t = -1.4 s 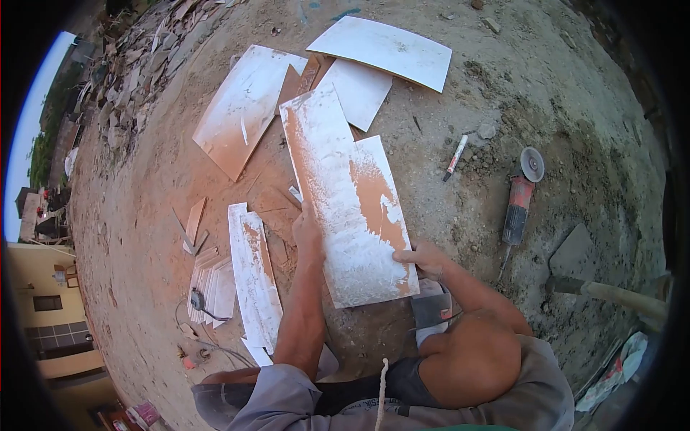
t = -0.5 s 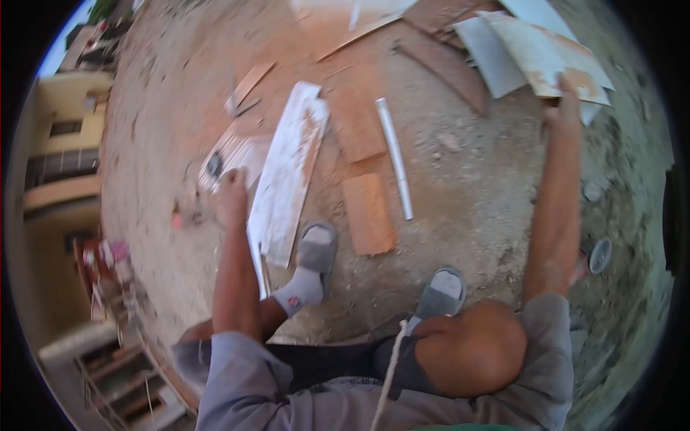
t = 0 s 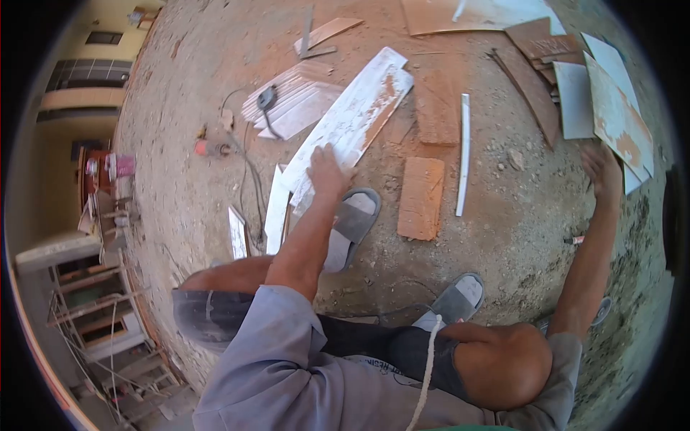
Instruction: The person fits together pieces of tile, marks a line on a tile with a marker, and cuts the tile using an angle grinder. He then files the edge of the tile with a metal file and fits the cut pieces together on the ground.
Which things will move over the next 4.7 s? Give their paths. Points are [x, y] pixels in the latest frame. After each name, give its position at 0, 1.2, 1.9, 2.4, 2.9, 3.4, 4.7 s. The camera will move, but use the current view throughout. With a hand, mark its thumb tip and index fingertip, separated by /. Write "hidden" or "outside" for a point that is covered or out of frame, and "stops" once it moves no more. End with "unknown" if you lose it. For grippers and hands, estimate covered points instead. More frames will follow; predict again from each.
white tile piece with slanted ends: [277, 210] [263, 210] [270, 211] [270, 205] [267, 210] [250, 200] [444, 160]
rectangular white tile strip: hidden [280, 204] [282, 212] [282, 203] [278, 209] [263, 198] [442, 161]
left hand: [354, 171]/[327, 146] [285, 214]/[265, 195] [285, 213]/[271, 200] [284, 213]/[268, 202] [282, 218]/[266, 211] [267, 207]/[254, 189] [445, 180]/[421, 149]
right hand: [601, 145]/[595, 146] [528, 212]/[539, 202] [510, 209]/[520, 200] [501, 207]/[507, 200] [498, 200]/[506, 192] [502, 210]/[510, 200] [483, 234]/[489, 227]

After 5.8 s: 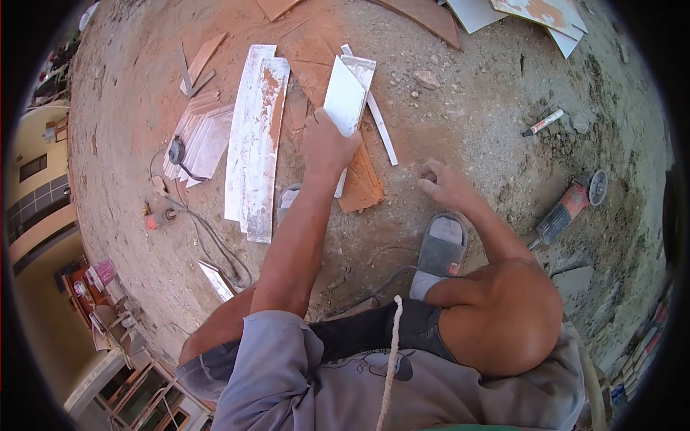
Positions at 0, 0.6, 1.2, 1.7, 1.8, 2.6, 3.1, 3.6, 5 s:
red and black angle grinder: [570, 206] [570, 206] [570, 206] [570, 206] [570, 206] [570, 206] [574, 201] [571, 200] [467, 233]
right hand: [422, 184]/[426, 176] [421, 187]/[426, 178] [422, 186]/[427, 177] [422, 186]/[427, 178] [422, 186]/[427, 177] [470, 188]/[470, 180] [550, 206]/[570, 225] [549, 209]/[557, 211] [507, 241]/[471, 209]

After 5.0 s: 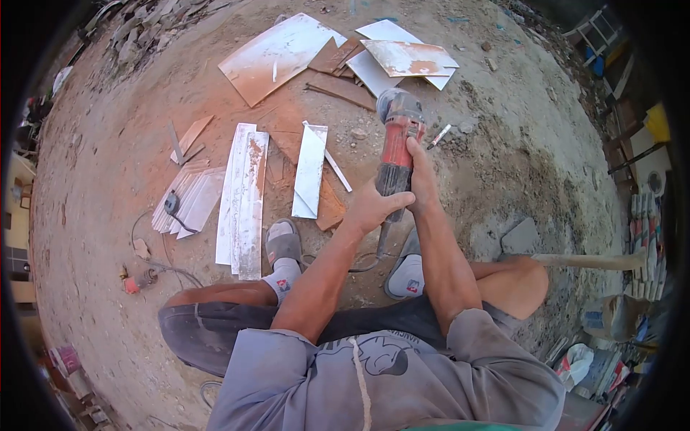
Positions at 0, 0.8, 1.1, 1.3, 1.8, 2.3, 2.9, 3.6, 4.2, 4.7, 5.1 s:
red and black angle grinder: [398, 149] [395, 148] [393, 149] [387, 148] [378, 153] [379, 155] [368, 144] [362, 145] [361, 148] [360, 149] [352, 140]
left hand: [410, 196]/[404, 182] [406, 199]/[395, 190] [403, 197]/[393, 192] [401, 193]/[391, 192] [381, 194]/[385, 194] [384, 195]/[361, 192] [304, 169]/[294, 176] stops
right hand: [414, 139]/[396, 143] [417, 138]/[387, 143] [414, 138]/[386, 145] [405, 134]/[379, 145] [376, 160]/[363, 168] [364, 167]/[385, 164] [368, 159]/[371, 148] [362, 164]/[365, 150] [363, 167]/[366, 152] [363, 167]/[364, 151] [354, 157]/[358, 143]

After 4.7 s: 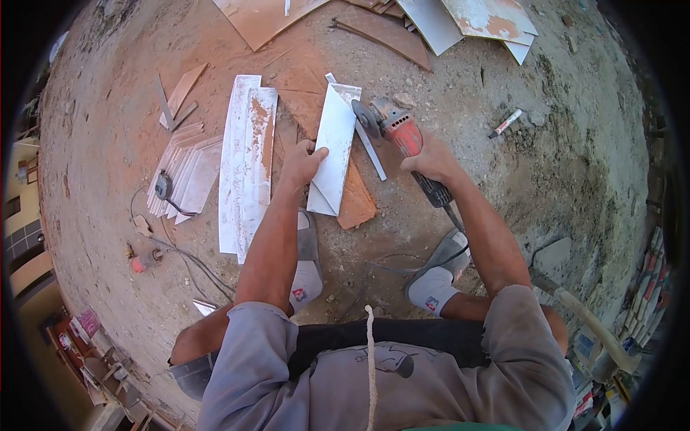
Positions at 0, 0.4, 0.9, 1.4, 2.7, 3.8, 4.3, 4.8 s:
red and black angle grinder: [409, 143] [400, 128] [380, 104] [365, 86] [454, 166] [371, 145] [319, 120] [327, 116]
white tile piece with slanted ends: [333, 150] [335, 149] [335, 147] [337, 147] [314, 134] [259, 181] stops
rectangular white tile strip: [334, 151] [336, 150] [334, 148] [334, 149] [337, 164] [337, 164] [343, 171] [335, 161]
left hand: [325, 150]/[317, 152] [325, 151]/[317, 151] [326, 151]/[316, 152] [326, 152]/[317, 152] [333, 156]/[296, 130] [392, 209]/[370, 190] [356, 191]/[333, 164] [351, 186]/[313, 156]
right hand: [408, 165]/[411, 135] [398, 151]/[405, 122] [379, 124]/[391, 101] [361, 106]/[374, 84] [439, 182]/[448, 164] [355, 181]/[362, 159] [325, 158]/[345, 133] [331, 147]/[349, 125]

